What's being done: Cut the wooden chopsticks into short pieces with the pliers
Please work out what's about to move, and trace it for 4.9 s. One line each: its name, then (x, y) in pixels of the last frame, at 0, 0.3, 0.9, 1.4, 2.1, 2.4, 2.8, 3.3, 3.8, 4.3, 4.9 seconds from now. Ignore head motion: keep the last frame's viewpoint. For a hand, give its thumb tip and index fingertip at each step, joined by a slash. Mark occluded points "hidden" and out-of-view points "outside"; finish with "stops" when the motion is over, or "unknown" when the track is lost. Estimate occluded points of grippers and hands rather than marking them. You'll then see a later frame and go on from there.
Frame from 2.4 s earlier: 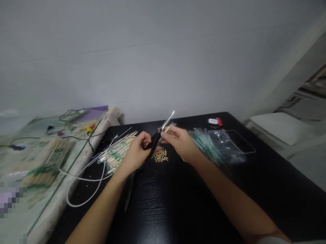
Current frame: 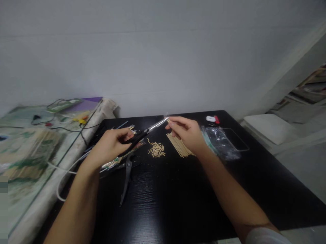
black-handled scissors: (143, 134) (137, 133) (124, 145) hidden hidden hidden hidden hidden (122, 148) stops
clear and green chopstick wrapper: (168, 118) (169, 117) (165, 120) (152, 136) (151, 140) (145, 137) (146, 138) (149, 138) (148, 140) (200, 134) hidden
wooden chopstick: (170, 121) (170, 121) (167, 123) (153, 138) (152, 140) (146, 138) (147, 140) (148, 137) (139, 135) (140, 146) (161, 168)
wooden chopstick: hidden hidden hidden hidden hidden hidden hidden hidden (137, 136) (136, 148) (159, 169)
left hand: (140, 144)/(128, 144) (134, 142)/(123, 144) (119, 150)/(119, 150) (150, 137)/(151, 136) (152, 140)/(151, 139) (138, 129)/(136, 130) (143, 134)/(141, 134) (146, 133)/(146, 134) (126, 121)/(131, 126) (128, 122)/(130, 130) (159, 143)/(157, 152)
right hand: (169, 123)/(165, 120) (170, 122)/(166, 119) (166, 124)/(165, 122) (153, 139)/(158, 141) (150, 143)/(155, 144) (151, 143)/(149, 147) (152, 142)/(149, 149) (152, 140)/(150, 147) (154, 145)/(153, 153) (200, 130)/(199, 131) (157, 166)/(157, 167)

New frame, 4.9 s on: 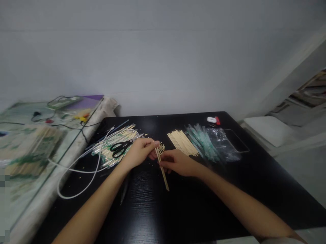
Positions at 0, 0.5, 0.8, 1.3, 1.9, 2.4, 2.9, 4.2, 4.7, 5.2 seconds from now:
dark cutting pliers: (125, 186) (125, 186) (125, 186) (125, 186) (127, 168) (131, 137) (162, 129) stops
wooden chopstick: (162, 167) (184, 147) (182, 161) (175, 153) (170, 141) (173, 124) (178, 122) (177, 127) stops
wooden chopstick: (161, 169) (162, 182) (158, 177) stops
left hand: (161, 142)/(158, 152) (144, 178)/(141, 179) (138, 177)/(139, 178) (123, 193)/(115, 164) (113, 185)/(119, 168) (126, 147)/(124, 140) (153, 140)/(148, 131) (155, 142)/(151, 140) stops
right hand: (158, 165)/(158, 167) (183, 145)/(176, 148) (177, 158)/(170, 156) (172, 152)/(172, 152) (167, 143)/(159, 135) (173, 125)/(168, 122) (176, 124)/(174, 125) (175, 127)/(174, 130) stops

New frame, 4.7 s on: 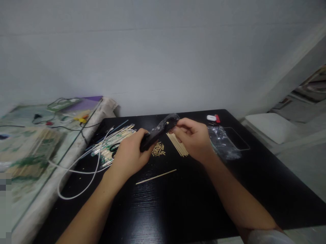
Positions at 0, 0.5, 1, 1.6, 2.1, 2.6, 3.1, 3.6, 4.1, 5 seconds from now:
wooden chopstick: (174, 126) (174, 126) (173, 127) (171, 127) (172, 126) (171, 127) (170, 129) (168, 131) (167, 131) (180, 146)
right hand: (171, 127)/(171, 129) (171, 127)/(170, 128) (170, 128)/(169, 128) (168, 127)/(169, 129) (168, 126)/(167, 126) (170, 126)/(169, 131) (168, 127)/(174, 138) (167, 128)/(166, 135) (165, 129)/(165, 134) (163, 131)/(165, 138)

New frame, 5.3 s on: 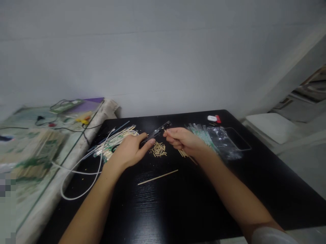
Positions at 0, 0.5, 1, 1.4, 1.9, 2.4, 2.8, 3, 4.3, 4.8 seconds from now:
dark cutting pliers: (156, 133) (153, 138) (158, 142) (158, 142) (155, 143) (143, 143) (153, 132) (156, 130) (144, 125) (147, 127)
wooden chopstick: (180, 147) (178, 152) (179, 159) (179, 161) (181, 164) (182, 163) (173, 158) (156, 147) (173, 139) (173, 139)
left hand: (155, 140)/(147, 146) (155, 141)/(144, 149) (158, 144)/(148, 154) (158, 144)/(146, 155) (155, 148)/(142, 151) (148, 148)/(135, 151) (153, 138)/(143, 145) (158, 139)/(148, 147) (147, 135)/(144, 136) (149, 136)/(146, 136)
right hand: (164, 131)/(165, 137) (164, 142)/(161, 129) (166, 145)/(165, 139) (165, 146)/(164, 139) (165, 148)/(163, 142) (166, 150)/(163, 145) (161, 141)/(160, 136) (167, 127)/(172, 123) (177, 141)/(174, 139) (178, 140)/(175, 139)

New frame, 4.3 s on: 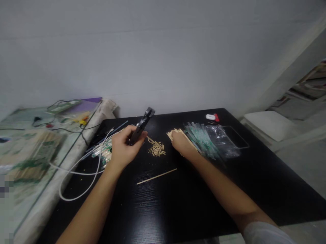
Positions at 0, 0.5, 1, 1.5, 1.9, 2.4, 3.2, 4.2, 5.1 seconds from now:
dark cutting pliers: (142, 125) (145, 127) (146, 127) (144, 125) (145, 125) (147, 126) (151, 127) (146, 140) (146, 141)
wooden chopstick: (172, 138) (171, 138) (172, 142) (169, 140) (170, 140) (170, 140) (155, 151) (155, 154) (155, 155)
trimmed wooden chopstick: hidden hidden hidden hidden (172, 138) (169, 136) (153, 149) (154, 153) (157, 157)
left hand: (145, 135)/(142, 136) (147, 136)/(144, 136) (147, 136)/(145, 135) (147, 134)/(144, 135) (147, 134)/(145, 134) (148, 135)/(145, 135) (151, 136)/(148, 136) (153, 148)/(150, 146) (153, 149)/(151, 148)
right hand: (175, 140)/(173, 138) (176, 139)/(173, 138) (175, 138)/(173, 137) (172, 141)/(171, 139) (174, 142)/(172, 140) (173, 141)/(171, 140) (152, 152)/(152, 151) (154, 157)/(151, 162) (152, 155)/(151, 159)

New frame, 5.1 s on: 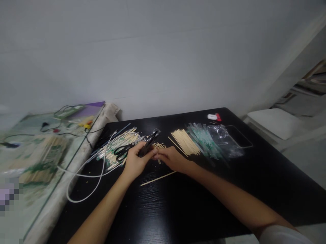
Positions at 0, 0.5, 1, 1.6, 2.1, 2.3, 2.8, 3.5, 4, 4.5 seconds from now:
dark cutting pliers: (149, 143) (144, 145) (143, 150) stops
left hand: (156, 150)/(154, 150) (143, 152)/(142, 143) (136, 160)/(136, 145) (143, 161)/(142, 143) (139, 162)/(140, 146) (134, 165)/(139, 148) (134, 165)/(138, 147) (132, 166)/(139, 147) (132, 167)/(140, 147) (126, 166)/(139, 147)

